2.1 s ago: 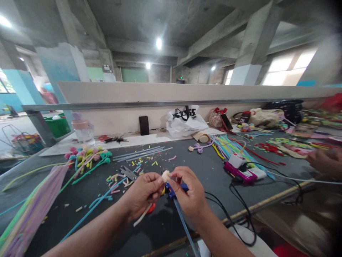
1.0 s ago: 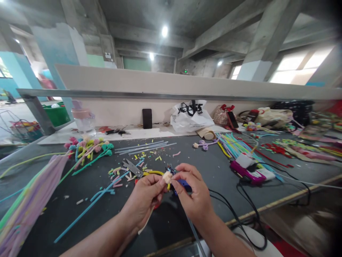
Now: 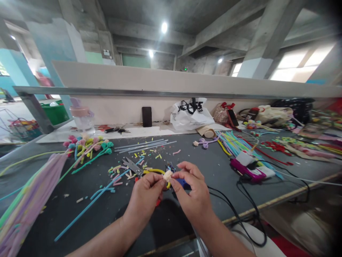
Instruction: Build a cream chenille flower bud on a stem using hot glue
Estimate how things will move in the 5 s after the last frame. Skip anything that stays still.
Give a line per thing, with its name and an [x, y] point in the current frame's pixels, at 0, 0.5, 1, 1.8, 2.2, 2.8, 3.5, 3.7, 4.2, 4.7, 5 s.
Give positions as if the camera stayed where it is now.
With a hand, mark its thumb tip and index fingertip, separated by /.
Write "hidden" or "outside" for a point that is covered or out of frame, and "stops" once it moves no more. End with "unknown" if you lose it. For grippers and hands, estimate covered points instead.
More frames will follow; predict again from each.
left hand: [166, 181]/[165, 185] [169, 180]/[166, 186] [169, 180]/[167, 192] [167, 180]/[163, 185] [167, 182]/[163, 186] [170, 182]/[165, 190] [166, 177]/[167, 187] [166, 177]/[166, 186] [165, 176]/[168, 187] [165, 175]/[164, 187] [169, 180]/[168, 192]
right hand: [174, 178]/[174, 178] [175, 179]/[172, 180] [178, 181]/[175, 180] [176, 179]/[175, 181] [174, 180]/[175, 182] [181, 170]/[177, 177] [185, 174]/[183, 176] [185, 175]/[184, 186] [180, 179]/[172, 171] [174, 182]/[168, 180] [178, 176]/[175, 179]

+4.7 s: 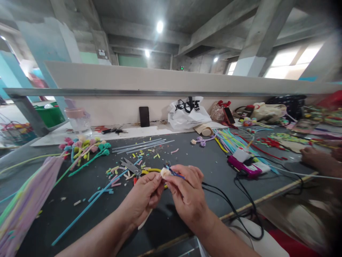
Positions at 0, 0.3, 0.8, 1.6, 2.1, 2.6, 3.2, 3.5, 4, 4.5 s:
left hand: [163, 174]/[163, 186] [167, 178]/[166, 191] [163, 173]/[165, 185] [163, 179]/[162, 180] [166, 184]/[162, 183] [164, 180]/[162, 186] [162, 184]/[164, 190] [163, 178]/[160, 180] [163, 177]/[160, 179] [164, 178]/[162, 187]
right hand: [172, 180]/[166, 179] [175, 174]/[173, 178] [172, 177]/[170, 162] [163, 183]/[168, 182] [164, 186]/[168, 187] [163, 180]/[165, 187] [164, 179]/[166, 191] [162, 181]/[166, 191] [160, 179]/[165, 192] [166, 178]/[169, 188]

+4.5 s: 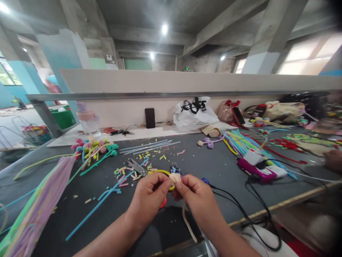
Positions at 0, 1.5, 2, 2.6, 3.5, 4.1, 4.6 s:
left hand: [171, 181]/[169, 190] [171, 186]/[168, 189] [169, 186]/[171, 191] [168, 186]/[169, 195] [165, 181]/[166, 183] [167, 183]/[165, 184] [168, 184]/[169, 189]

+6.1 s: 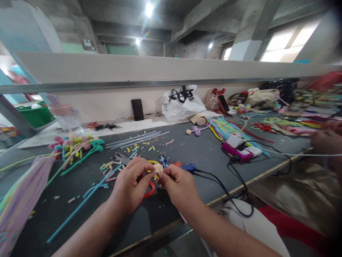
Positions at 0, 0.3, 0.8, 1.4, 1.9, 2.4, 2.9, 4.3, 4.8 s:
left hand: [152, 172]/[155, 174] [158, 174]/[152, 175] [150, 173]/[157, 168] [152, 172]/[156, 176] [153, 174]/[156, 176] [151, 170]/[153, 166] [148, 166]/[152, 168] [152, 170]/[152, 176] [148, 176]/[156, 182]
right hand: [159, 173]/[160, 180] [159, 175]/[160, 182] [160, 174]/[160, 180] [160, 175]/[159, 180] [158, 174]/[160, 179] [159, 169]/[152, 174] [156, 172]/[156, 177] [161, 173]/[157, 180] [161, 175]/[158, 184]

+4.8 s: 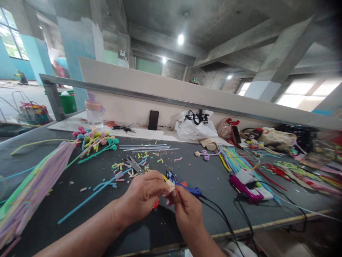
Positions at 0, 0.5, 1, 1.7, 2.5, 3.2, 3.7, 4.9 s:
left hand: [164, 189]/[170, 197] [161, 192]/[168, 204] [175, 191]/[175, 190] [175, 190]/[170, 194] [175, 189]/[167, 197] [180, 192]/[168, 198] [173, 190]/[165, 200] [173, 187]/[167, 194]
right hand: [173, 192]/[167, 199] [170, 193]/[166, 204] [170, 188]/[170, 194] [186, 192]/[181, 186] [181, 190]/[180, 193] [179, 195]/[179, 196] [180, 192]/[178, 194] [187, 189]/[183, 189]

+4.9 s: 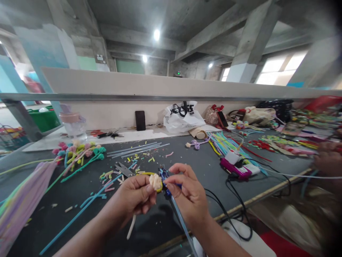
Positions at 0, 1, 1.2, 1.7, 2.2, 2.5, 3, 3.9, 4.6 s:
cream chenille flower bud on stem: [156, 183] [157, 183] [159, 185] [159, 179] [157, 175] [158, 179] [161, 177] stops
left hand: [157, 184]/[154, 192] [156, 183]/[155, 193] [157, 184]/[157, 196] [161, 180]/[156, 190] [156, 176]/[154, 183] [158, 181]/[155, 186] [161, 179]/[157, 184] [159, 181]/[161, 189] [162, 182]/[158, 183]

